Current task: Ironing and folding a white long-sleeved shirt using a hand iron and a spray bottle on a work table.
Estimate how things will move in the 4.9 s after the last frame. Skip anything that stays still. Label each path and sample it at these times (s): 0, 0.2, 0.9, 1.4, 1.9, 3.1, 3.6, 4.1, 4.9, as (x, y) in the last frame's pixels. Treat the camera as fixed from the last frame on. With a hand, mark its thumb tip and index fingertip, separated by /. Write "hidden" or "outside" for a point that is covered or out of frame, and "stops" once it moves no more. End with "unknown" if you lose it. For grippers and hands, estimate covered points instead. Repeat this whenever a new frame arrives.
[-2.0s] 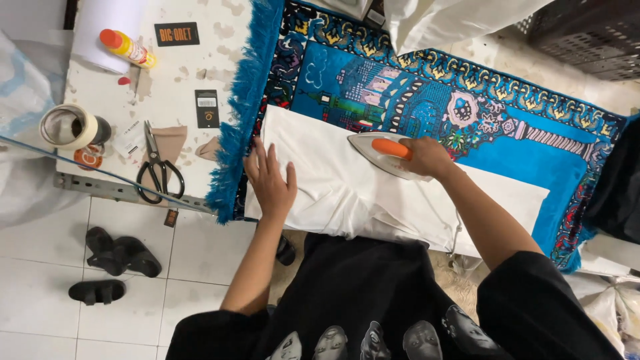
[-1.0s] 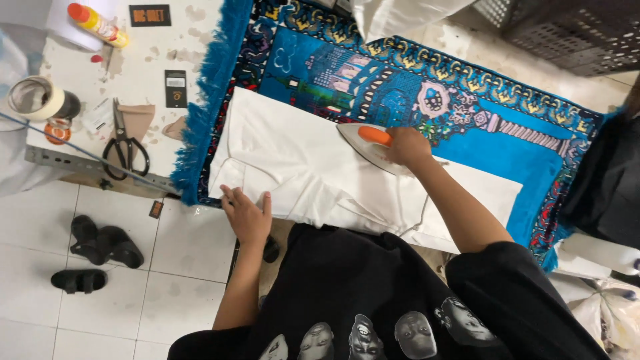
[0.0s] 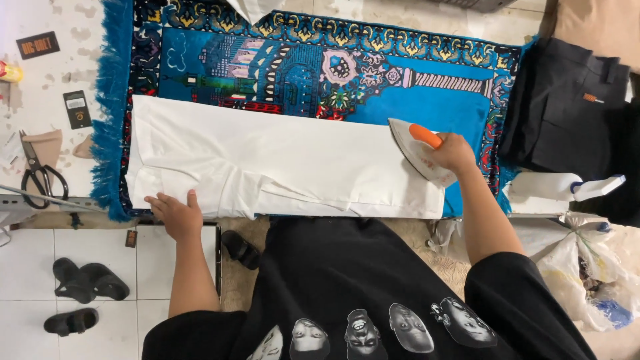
white iron with orange handle: (421, 149) (390, 157) (472, 171) (511, 162) (509, 180) stops
left hand: (191, 192)/(158, 196) (190, 192)/(158, 195) (172, 207)/(155, 209) (177, 210)/(180, 220) (205, 219)/(198, 218) (194, 221)/(200, 228) (184, 187)/(217, 188) (239, 216)/(232, 186) (178, 165)/(163, 137)
right hand: (427, 156)/(429, 143) (399, 164)/(397, 154) (476, 183)/(484, 169) (508, 167)/(509, 172) (470, 186)/(512, 196) (235, 244)/(242, 236) (246, 243)/(259, 215) (344, 224)/(339, 211) (393, 184)/(393, 180)

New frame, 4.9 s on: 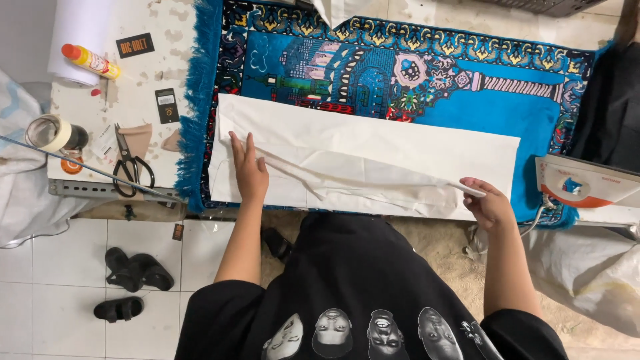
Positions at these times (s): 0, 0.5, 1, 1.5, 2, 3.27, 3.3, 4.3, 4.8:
left hand: (259, 160)/(249, 133) (272, 146)/(258, 122) (335, 173)/(323, 140) (330, 182)/(315, 157) (338, 194)/(330, 168) (331, 202)/(332, 198) (330, 201)/(331, 199) (331, 211)/(330, 213) (324, 175)/(302, 159)
right hand: (468, 184)/(465, 180) (474, 163)/(472, 162) (470, 170)/(469, 169) (462, 172)/(464, 172) (467, 177)/(484, 159) (493, 153)/(481, 147) (494, 153)/(483, 146) (488, 194)/(475, 185) (471, 185)/(474, 176)

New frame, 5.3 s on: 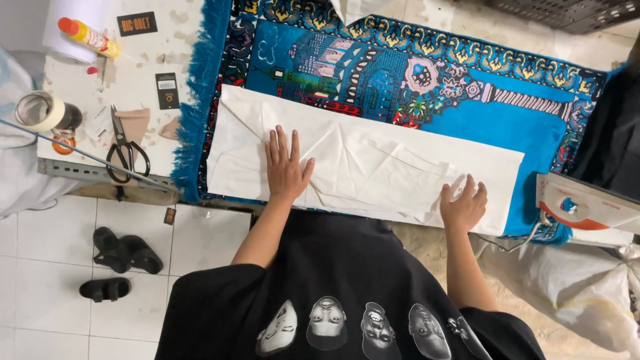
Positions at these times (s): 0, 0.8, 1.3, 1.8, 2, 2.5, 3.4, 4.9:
left hand: (313, 159)/(294, 132) (348, 189)/(352, 165) (328, 171)/(318, 141) (273, 132)/(259, 111) (333, 184)/(334, 160) (355, 213)/(358, 187) (360, 212)/(357, 189) (345, 196)/(339, 199)
right hand: (447, 187)/(470, 177) (460, 194)/(476, 192) (429, 185)/(444, 170) (430, 187)/(445, 171) (425, 200)/(447, 179) (513, 225)/(540, 230) (501, 215)/(514, 211) (400, 137)/(393, 104)

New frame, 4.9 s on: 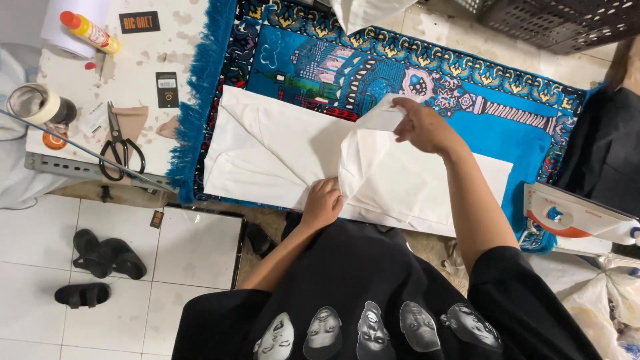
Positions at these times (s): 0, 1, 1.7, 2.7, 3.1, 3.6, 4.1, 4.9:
white long-sleeved shirt: (355, 163) (355, 156) (358, 170) (361, 172) stops
left hand: (343, 197)/(337, 200) (330, 179)/(328, 160) (318, 175)/(318, 175) (329, 189)/(333, 166) (339, 182)/(339, 154) (340, 182)/(335, 153) (295, 208)/(282, 208) (209, 178)/(197, 176)
right hand: (400, 139)/(393, 107) (387, 72)/(391, 66) (343, 225)/(338, 221) (355, 214)/(356, 203) (350, 185)/(362, 163) (359, 190)/(376, 167) (354, 235)/(358, 228) (463, 244)/(459, 245)

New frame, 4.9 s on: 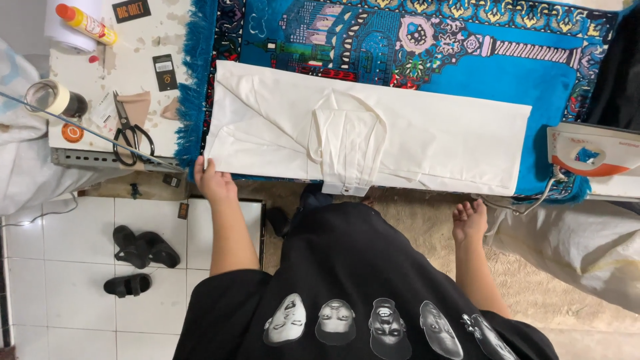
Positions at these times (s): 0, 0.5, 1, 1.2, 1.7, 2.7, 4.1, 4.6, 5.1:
white long-sleeved shirt: (365, 135) (355, 136) (361, 132) (363, 132) (334, 129) (312, 127) (311, 121) stops
left hand: (211, 156)/(200, 156) (245, 155)/(231, 149) (379, 165)/(378, 158) (396, 153)/(392, 145) (405, 113)/(418, 107) (322, 122)/(315, 112) (348, 105)/(346, 79) (342, 115)/(338, 89) (335, 147)/(333, 124)
right hand: (478, 200)/(475, 202) (499, 175)/(483, 186) (514, 172)/(515, 155) (517, 165)/(506, 148) (425, 171)/(424, 161) (378, 168)/(384, 144) (384, 113)/(400, 94) (383, 124)/(402, 100) (388, 153)/(399, 132)

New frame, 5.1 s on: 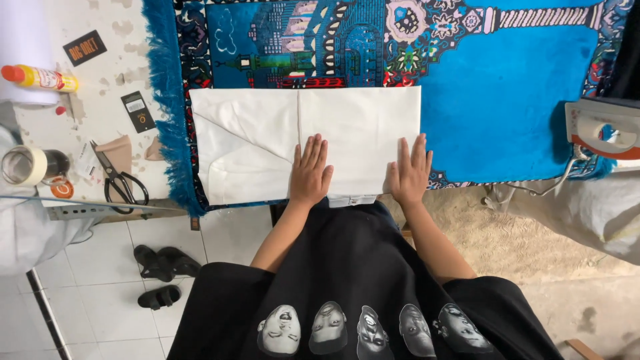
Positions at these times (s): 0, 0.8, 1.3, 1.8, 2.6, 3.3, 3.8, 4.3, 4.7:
white long-sleeved shirt: (306, 144) (306, 144) (389, 118) (399, 116) (373, 122) (384, 117) (391, 117) (395, 116) (397, 115)
left hand: (334, 165)/(328, 141) (214, 182)/(210, 183) (282, 170)/(276, 166) (304, 171)/(297, 168) (292, 186)/(296, 166) (303, 166)/(300, 168) (304, 172)/(299, 171) (304, 179)/(299, 180) (311, 166)/(293, 165)
right hand: (392, 161)/(402, 137) (401, 143)/(414, 126) (489, 111)/(505, 93) (410, 128)/(406, 109) (320, 142)/(314, 142) (318, 127)/(314, 122) (392, 154)/(388, 150) (393, 176)/(396, 154) (385, 145)/(409, 114)

